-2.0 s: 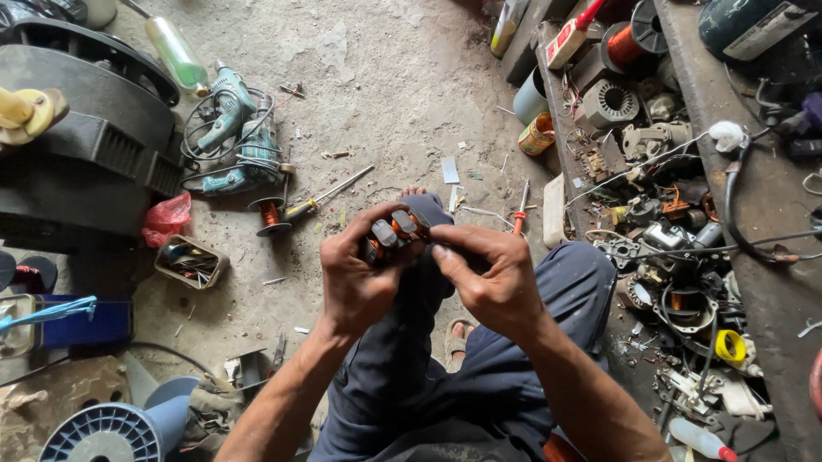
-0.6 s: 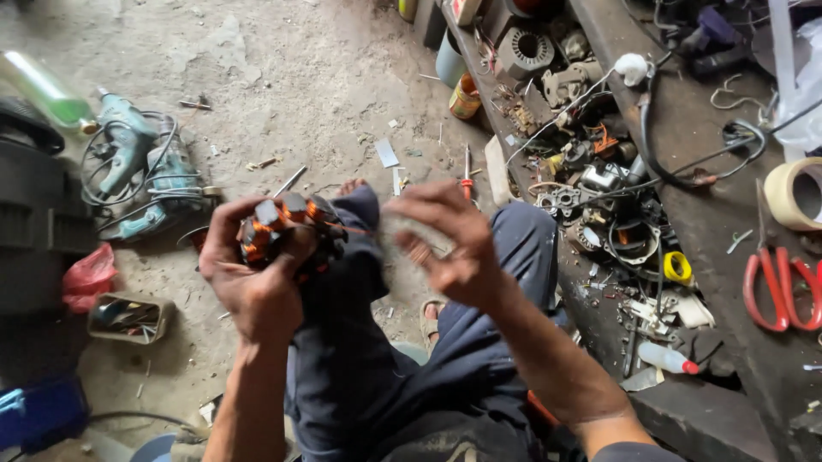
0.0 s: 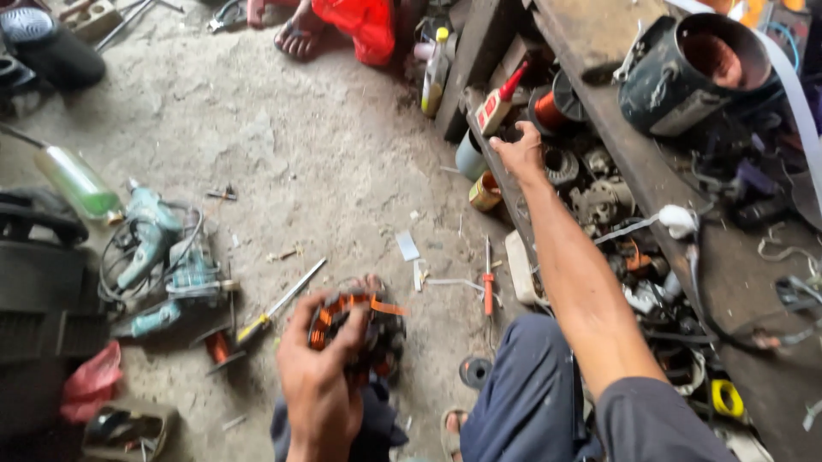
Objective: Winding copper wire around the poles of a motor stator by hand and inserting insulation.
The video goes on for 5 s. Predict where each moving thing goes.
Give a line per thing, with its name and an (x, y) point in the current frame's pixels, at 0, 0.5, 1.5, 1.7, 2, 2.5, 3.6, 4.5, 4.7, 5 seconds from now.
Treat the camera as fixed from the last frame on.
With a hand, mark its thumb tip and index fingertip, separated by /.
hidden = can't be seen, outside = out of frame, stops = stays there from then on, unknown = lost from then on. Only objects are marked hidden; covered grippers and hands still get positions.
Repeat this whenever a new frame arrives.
motor stator with copper wire windings: (358, 332) (301, 337) (264, 343) (254, 344) (275, 323) (363, 358) (415, 445) outside outside outside
labeled white squeeze bottle with long red nozzle: (496, 107) (404, 63) hidden hidden hidden hidden hidden hidden hidden hidden
left hand: (358, 319)/(342, 292) (305, 330)/(282, 309) unknown
right hand: (495, 140)/(516, 126) (407, 73)/(424, 73) unknown

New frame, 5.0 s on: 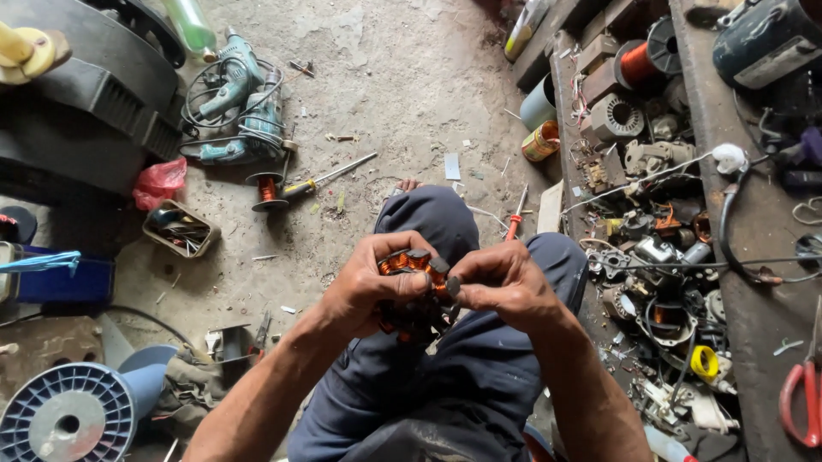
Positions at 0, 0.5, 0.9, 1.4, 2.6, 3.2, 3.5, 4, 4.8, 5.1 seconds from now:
motor stator with copper wire windings: (416, 294) (424, 292) (424, 269) (408, 235) (402, 264) (410, 273) (412, 279) (414, 285) (419, 252) (415, 246)
left hand: (433, 279)/(439, 265) (443, 308)/(436, 283) (456, 302)/(450, 248) (443, 252)/(429, 207) (419, 259)/(422, 240) (428, 270)/(434, 252) (428, 284)/(428, 258) (436, 306)/(428, 274) (445, 274)/(438, 217) (442, 265)/(434, 212)
right hand: (450, 293)/(453, 294) (454, 274)/(453, 279) (464, 259)/(460, 261) (454, 250)/(439, 246) (450, 263)/(449, 266) (445, 272)/(451, 278) (448, 273)/(452, 280) (447, 270)/(449, 275) (459, 255)/(450, 254) (457, 255)/(445, 252)

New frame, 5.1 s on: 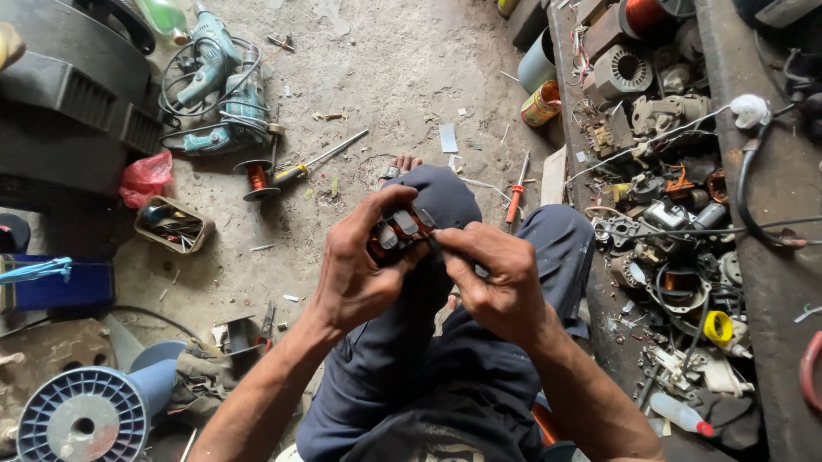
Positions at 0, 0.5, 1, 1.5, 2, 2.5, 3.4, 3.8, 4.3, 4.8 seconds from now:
motor stator with copper wire windings: (399, 235) (389, 233) (383, 244) (393, 272) (393, 284) (407, 272) (388, 241) (382, 251) (395, 278) (396, 286)
left hand: (431, 252)/(417, 197) (427, 247)/(405, 203) (409, 231)/(394, 216) (414, 259)/(416, 246) (413, 290)/(415, 263) (435, 301)/(420, 239) (423, 256)/(402, 216) (406, 242)/(391, 221) (395, 267)/(412, 248) (418, 296)/(419, 260)
right hand: (445, 242)/(432, 240) (433, 245)/(423, 245) (427, 252)/(417, 250) (433, 266)/(435, 269) (436, 275)/(437, 280) (439, 248)/(436, 255) (431, 250)/(422, 249) (428, 253)/(416, 257) (426, 270)/(429, 273) (430, 258)/(430, 261)

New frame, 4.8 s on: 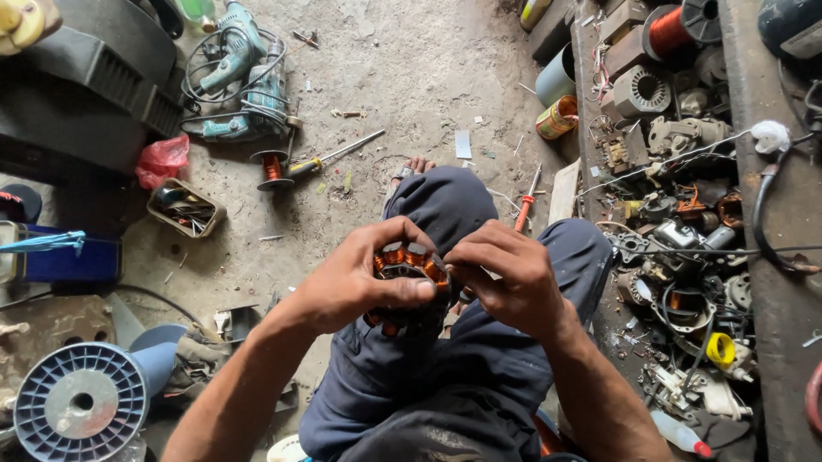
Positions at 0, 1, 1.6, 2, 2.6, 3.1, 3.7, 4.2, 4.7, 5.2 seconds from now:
motor stator with copper wire windings: (410, 285) (399, 241) (409, 268) (409, 276) (413, 270) (409, 246) (412, 272) (406, 287) (412, 260) (412, 253)
left hand: (433, 296)/(433, 260) (438, 261)/(419, 219) (414, 238)/(430, 224) (416, 249)/(433, 234) (440, 300)/(427, 264) (442, 260)/(426, 224) (418, 247)/(425, 234) (434, 286)/(431, 257) (442, 281)/(430, 244) (447, 262)/(426, 229)
right hand: (446, 259)/(446, 262) (450, 254)/(439, 254) (453, 271)/(446, 263) (441, 272)/(443, 267) (452, 256)/(448, 260) (462, 263)/(449, 258) (459, 265)/(455, 257) (447, 268)/(451, 272) (458, 264)/(447, 260) (464, 269)/(453, 267)

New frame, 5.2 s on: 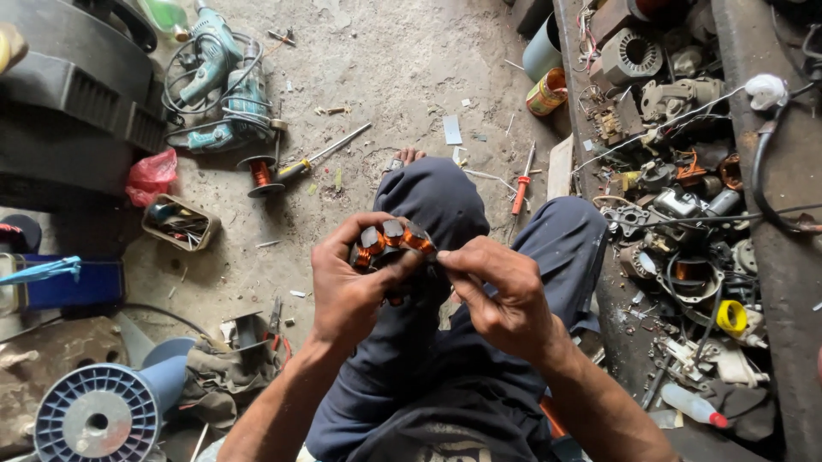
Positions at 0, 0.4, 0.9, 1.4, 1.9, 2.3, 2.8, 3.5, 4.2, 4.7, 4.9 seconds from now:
motor stator with copper wire windings: (393, 250) (400, 270) (402, 279) (407, 263) (394, 243) (402, 275) (420, 258) (406, 234) (396, 258) (384, 253) (410, 245)
left hand: (429, 256)/(406, 224) (403, 244)/(405, 232) (414, 257)/(419, 238) (437, 286)/(422, 246) (432, 259)/(412, 228) (412, 252)/(412, 236) (445, 284)/(438, 247) (431, 252)/(418, 215) (396, 246)/(403, 208) (380, 256)/(399, 193) (419, 241)/(417, 197)
right hand: (448, 263)/(436, 262) (452, 259)/(448, 253) (439, 261)/(441, 260) (444, 254)/(438, 258) (449, 267)/(437, 259) (455, 265)/(448, 260) (459, 246)/(455, 249) (466, 276)/(452, 255) (473, 252)/(473, 244) (489, 253)/(483, 222) (493, 290)/(482, 216)

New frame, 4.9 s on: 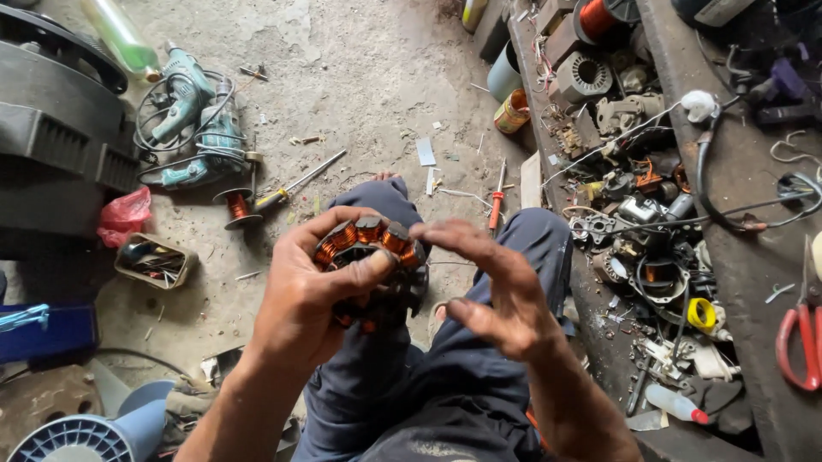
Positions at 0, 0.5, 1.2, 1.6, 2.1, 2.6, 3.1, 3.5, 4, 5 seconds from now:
motor stator with copper wire windings: (371, 269) (371, 278) (377, 278) (377, 284) (388, 290) (382, 270) (377, 268) (375, 283) (372, 293) (381, 271)
left hand: (378, 265)/(377, 224) (377, 271)/(383, 234) (386, 251)/(393, 232) (397, 267)/(399, 245) (421, 313)/(405, 279) (414, 290)/(397, 253) (405, 288)/(389, 248) (395, 275)/(385, 246) (397, 284)/(394, 258) (418, 283)/(398, 252)
right hand: (456, 308)/(440, 238) (429, 289)/(429, 275) (429, 272)/(427, 266) (419, 272)/(418, 272) (427, 260)/(427, 265) (430, 279)/(421, 281) (437, 298)/(426, 282) (427, 294)/(420, 289) (414, 287)/(420, 284) (434, 285)/(422, 281)

